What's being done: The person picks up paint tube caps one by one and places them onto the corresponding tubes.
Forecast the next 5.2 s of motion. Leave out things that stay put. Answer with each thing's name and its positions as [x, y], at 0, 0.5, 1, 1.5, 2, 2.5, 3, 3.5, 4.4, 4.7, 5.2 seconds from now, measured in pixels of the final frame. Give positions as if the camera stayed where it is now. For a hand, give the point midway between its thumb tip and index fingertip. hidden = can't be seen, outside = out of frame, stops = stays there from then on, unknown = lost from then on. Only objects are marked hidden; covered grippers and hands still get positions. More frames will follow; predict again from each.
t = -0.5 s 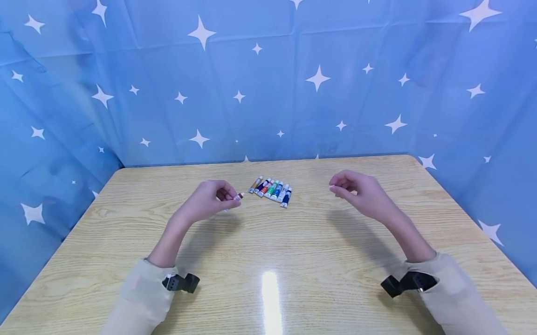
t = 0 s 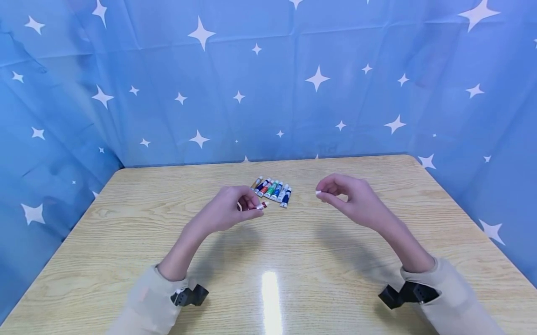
crimson paint tube: [256, 207] [274, 215] [281, 219] [281, 220] [283, 221] [286, 224] [285, 221] [286, 220] [286, 221] [286, 221] [285, 215]
small white tube cap: [318, 193] [303, 208] [297, 214] [295, 216] [295, 216] [299, 220] [298, 216] [299, 215] hidden hidden hidden
left hand: [266, 213] [283, 221] [289, 225] [290, 226] [293, 227] [297, 229] [296, 226] [297, 225] [298, 226] [298, 224] [297, 216]
right hand: [325, 195] [311, 210] [305, 215] [303, 217] [304, 218] [308, 223] [306, 212] [305, 218] [306, 221] [309, 221] [311, 213]

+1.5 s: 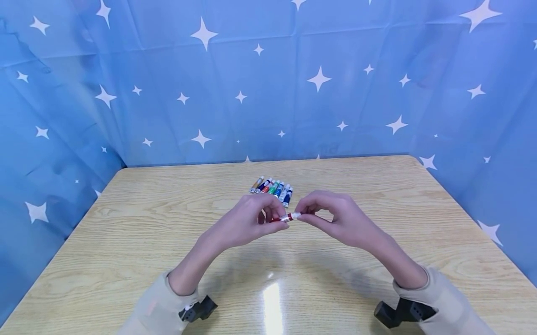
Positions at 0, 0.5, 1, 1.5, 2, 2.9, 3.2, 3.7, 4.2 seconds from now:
crimson paint tube: [283, 219] [285, 220] [288, 223] [287, 220] [288, 219] [288, 220] [288, 220] [287, 214] [288, 207]
small white tube cap: [297, 215] [297, 216] [300, 219] [299, 215] [301, 214] hidden hidden hidden [304, 203]
left hand: [292, 225] [295, 226] [299, 228] [298, 225] [298, 224] [300, 226] [300, 224] [298, 216] [295, 210]
right hand: [305, 216] [305, 217] [309, 222] [307, 211] [307, 218] [308, 220] [310, 220] [313, 212] [314, 207]

